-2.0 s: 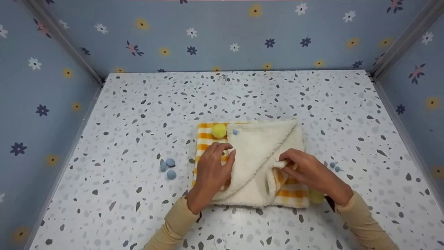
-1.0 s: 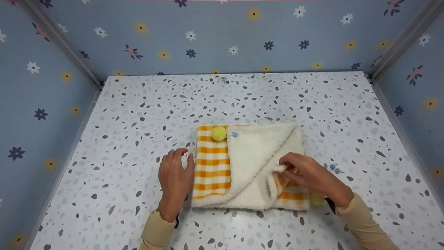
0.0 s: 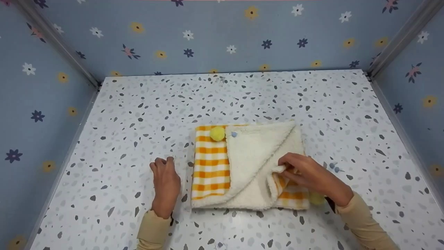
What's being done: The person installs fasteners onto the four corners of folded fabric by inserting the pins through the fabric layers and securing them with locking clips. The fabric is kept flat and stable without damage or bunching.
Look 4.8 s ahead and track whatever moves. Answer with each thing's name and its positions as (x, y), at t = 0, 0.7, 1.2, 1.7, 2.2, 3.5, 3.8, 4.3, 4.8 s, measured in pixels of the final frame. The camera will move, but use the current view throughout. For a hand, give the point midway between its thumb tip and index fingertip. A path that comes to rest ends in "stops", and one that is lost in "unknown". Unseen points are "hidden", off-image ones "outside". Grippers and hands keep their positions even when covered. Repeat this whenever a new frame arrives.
round blue locking clip: hidden hidden (178, 157) (197, 150) (218, 149) (263, 160) (266, 162) (268, 164) (269, 166)
left hand: (167, 162) (167, 160) (176, 151) (196, 145) (217, 144) (260, 155) (264, 156) (265, 157) (274, 162)

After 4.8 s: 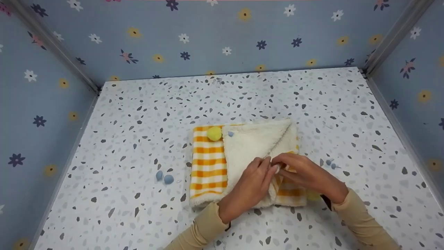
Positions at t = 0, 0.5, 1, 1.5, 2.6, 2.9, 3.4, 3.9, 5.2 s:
small blue fastener pin: hidden hidden (266, 159) (266, 157) (244, 135) (239, 131) (232, 130) (234, 132) (235, 133)
left hand: (270, 160) (262, 163) (266, 168) (262, 162) (236, 143) (231, 145) (231, 146) (232, 147) (262, 160)
right hand: (268, 166) (270, 164) (273, 161) (269, 156) (248, 137) (242, 132) (233, 131) (233, 131) (261, 142)

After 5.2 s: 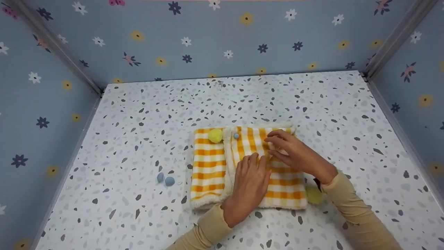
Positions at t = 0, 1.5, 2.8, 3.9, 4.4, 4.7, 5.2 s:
small blue fastener pin: hidden hidden hidden (316, 160) (299, 157) (292, 156) (280, 162)
left hand: (263, 162) (284, 190) (284, 176) (269, 157) (263, 153) stops
right hand: (262, 145) (301, 156) (319, 164) (309, 159) (295, 156) (288, 155) (277, 161)

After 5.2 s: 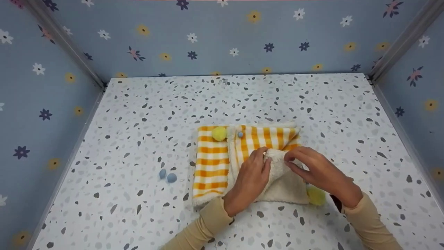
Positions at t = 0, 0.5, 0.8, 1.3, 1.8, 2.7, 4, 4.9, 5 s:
left hand: (265, 150) (265, 149) (268, 153) (270, 156) (269, 159) (229, 149) (185, 154) (172, 165) (172, 164)
right hand: (281, 161) (276, 166) (273, 163) (272, 163) (270, 162) (273, 166) (273, 169) stops

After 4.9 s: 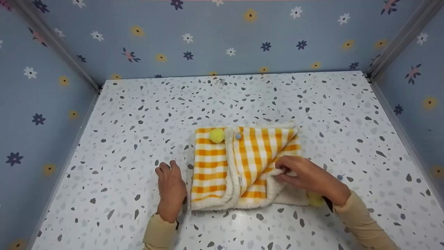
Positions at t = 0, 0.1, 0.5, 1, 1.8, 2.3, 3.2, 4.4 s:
round blue locking clip: hidden hidden hidden (169, 161) (207, 152) (226, 151) hidden hidden
left hand: (169, 168) (169, 168) (169, 167) (176, 156) (204, 148) (224, 145) (255, 153) (263, 158)

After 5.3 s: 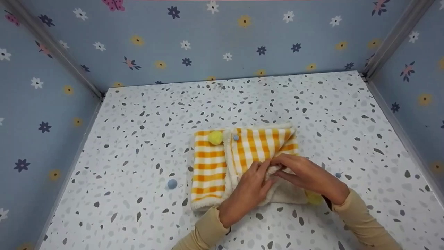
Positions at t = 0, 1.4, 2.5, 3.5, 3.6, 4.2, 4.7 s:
small blue fastener pin: hidden (260, 150) (240, 141) stops
left hand: (269, 164) (255, 160) (244, 153) (254, 157) (257, 158) (272, 165) (283, 175)
right hand: (267, 168) (267, 154) (245, 141) (255, 145) (257, 146) (274, 149) (286, 152)

